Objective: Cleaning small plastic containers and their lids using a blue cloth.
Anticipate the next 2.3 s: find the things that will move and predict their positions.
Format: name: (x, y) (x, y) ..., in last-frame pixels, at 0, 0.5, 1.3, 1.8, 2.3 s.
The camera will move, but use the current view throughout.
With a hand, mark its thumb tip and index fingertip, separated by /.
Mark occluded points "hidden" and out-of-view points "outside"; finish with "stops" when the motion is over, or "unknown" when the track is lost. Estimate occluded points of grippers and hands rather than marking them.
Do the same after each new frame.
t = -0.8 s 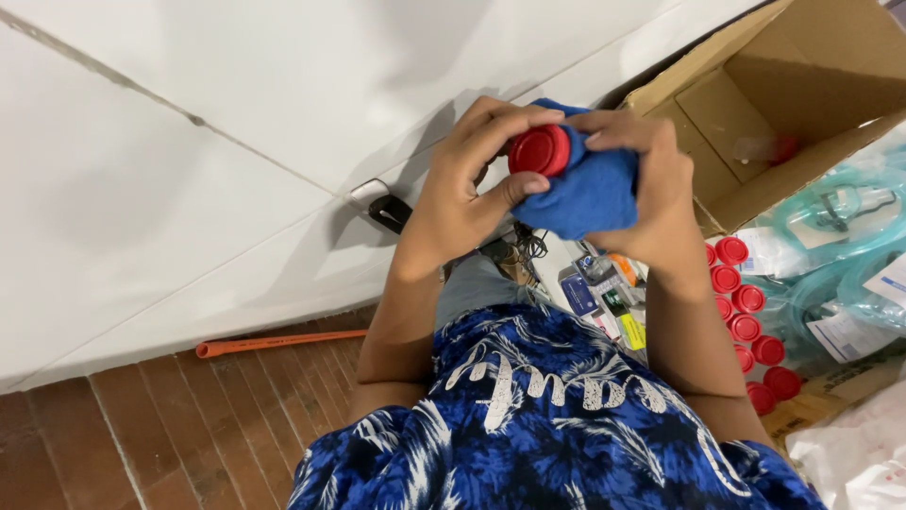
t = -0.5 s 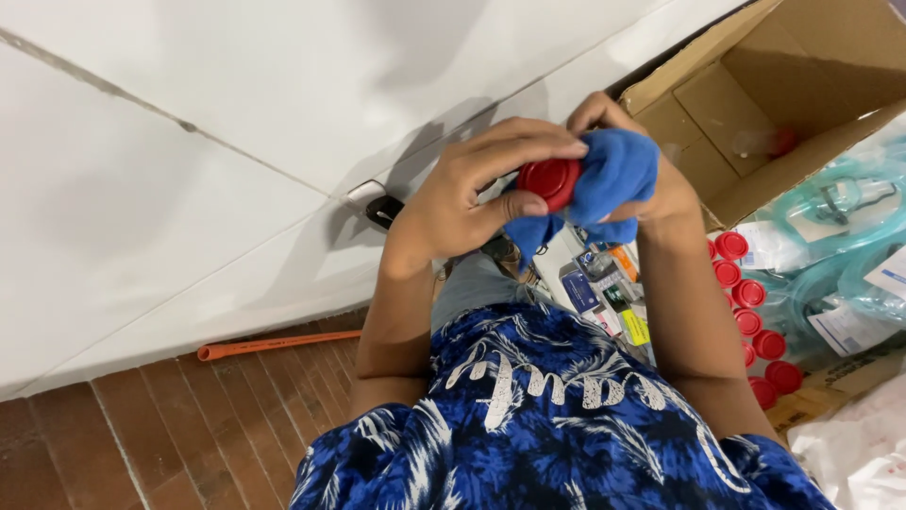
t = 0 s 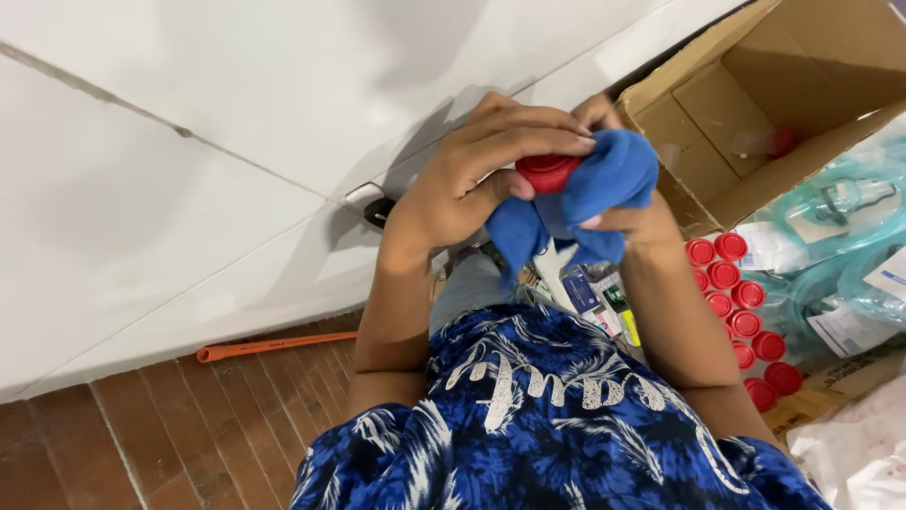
small clear plastic container with red lid: (549, 180) (540, 136) (552, 164) (548, 171) (554, 156)
blue cloth: (602, 184) (649, 126) (607, 147) (608, 158) (633, 138)
left hand: (535, 185)/(579, 150) (561, 183)/(511, 85) (553, 180)/(559, 126) (562, 154)/(544, 83) (574, 188)/(540, 101)
right hand: (563, 206)/(590, 120) (620, 165)/(641, 90) (564, 160)/(608, 114) (556, 196)/(607, 106) (578, 169)/(633, 83)

